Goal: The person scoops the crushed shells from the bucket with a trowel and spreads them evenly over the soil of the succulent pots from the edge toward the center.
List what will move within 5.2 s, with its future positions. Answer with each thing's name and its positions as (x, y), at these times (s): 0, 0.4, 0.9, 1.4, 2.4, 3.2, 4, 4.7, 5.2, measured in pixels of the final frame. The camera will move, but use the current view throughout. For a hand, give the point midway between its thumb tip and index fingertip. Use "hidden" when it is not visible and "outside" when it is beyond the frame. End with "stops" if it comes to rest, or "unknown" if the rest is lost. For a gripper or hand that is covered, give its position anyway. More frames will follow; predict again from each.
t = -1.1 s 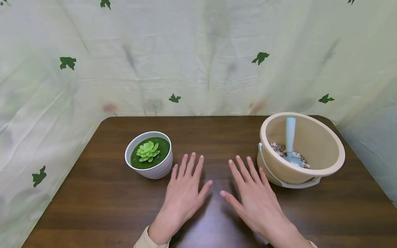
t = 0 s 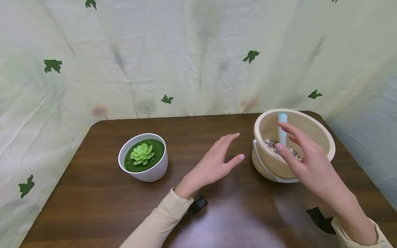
light blue trowel: (282, 136) (282, 136) (282, 136) (282, 136) (292, 134) (280, 136) (284, 141) (286, 141) (295, 139)
left hand: (237, 145) (243, 137) (252, 130) (259, 133) stops
right hand: (271, 136) (281, 128) (282, 118) (279, 119) (296, 106) (284, 117) (282, 123) (295, 116) (313, 114)

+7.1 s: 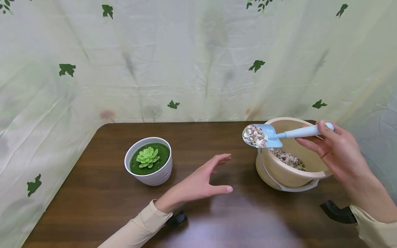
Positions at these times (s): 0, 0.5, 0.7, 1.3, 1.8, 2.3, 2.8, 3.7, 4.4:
light blue trowel: (279, 136) (265, 137) (262, 137) (244, 139) (229, 144) (212, 140) (192, 138) (181, 134) (179, 132)
left hand: (226, 171) (205, 180) (195, 183) (151, 194) (123, 184) (128, 160) (133, 157) stops
right hand: (313, 126) (298, 128) (296, 128) (276, 130) (262, 135) (242, 128) (216, 128) (201, 127) (198, 125)

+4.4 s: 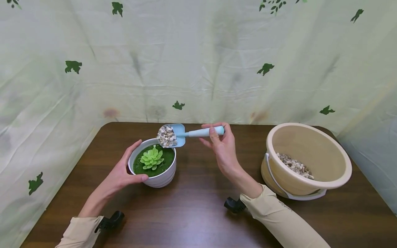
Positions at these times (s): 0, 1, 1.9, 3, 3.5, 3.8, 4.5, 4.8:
light blue trowel: (185, 134) (186, 135) (190, 137) stops
right hand: (205, 127) (205, 128) (209, 131) (207, 133) (208, 134) (209, 134) (207, 135) (206, 136)

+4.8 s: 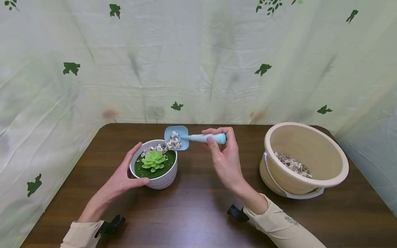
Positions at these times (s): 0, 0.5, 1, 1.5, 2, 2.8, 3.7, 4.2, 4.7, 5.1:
light blue trowel: (189, 138) (189, 138) (188, 138) (190, 138) (191, 139) (190, 141) (188, 143) (186, 146) (190, 141) (197, 137)
right hand: (204, 136) (204, 137) (203, 138) (205, 138) (206, 138) (203, 144) (199, 148) (197, 154) (203, 148) (217, 137)

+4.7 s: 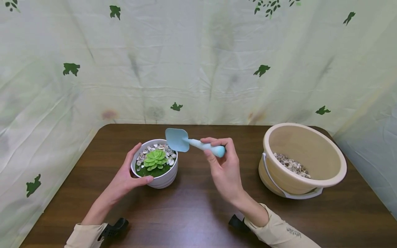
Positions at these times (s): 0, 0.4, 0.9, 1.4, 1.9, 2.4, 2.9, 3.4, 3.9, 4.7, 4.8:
light blue trowel: (189, 141) (196, 137) (212, 135) (237, 131) (272, 126) (308, 129) (320, 142) (305, 146) (300, 147) (288, 150) (289, 152)
left hand: (141, 160) (141, 159) (138, 161) (130, 180) (161, 193) (205, 190) (229, 177) (249, 166) (265, 148) (271, 147) (271, 146)
right hand: (202, 148) (217, 137) (238, 133) (269, 131) (311, 130) (350, 135) (357, 139) (322, 135) (309, 135) (291, 135) (289, 136)

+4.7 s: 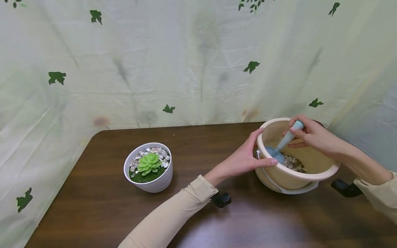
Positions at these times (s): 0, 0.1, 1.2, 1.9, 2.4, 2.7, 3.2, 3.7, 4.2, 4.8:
light blue trowel: (281, 145) (282, 147) (294, 150) (307, 141) (311, 138) (313, 137) (301, 141) (283, 140) (266, 140) (233, 146)
left hand: (264, 143) (264, 143) (264, 145) (264, 144) (259, 146) (249, 152) (229, 168) (209, 182) (184, 195) (136, 202)
right hand: (283, 130) (281, 131) (306, 127) (327, 123) unknown

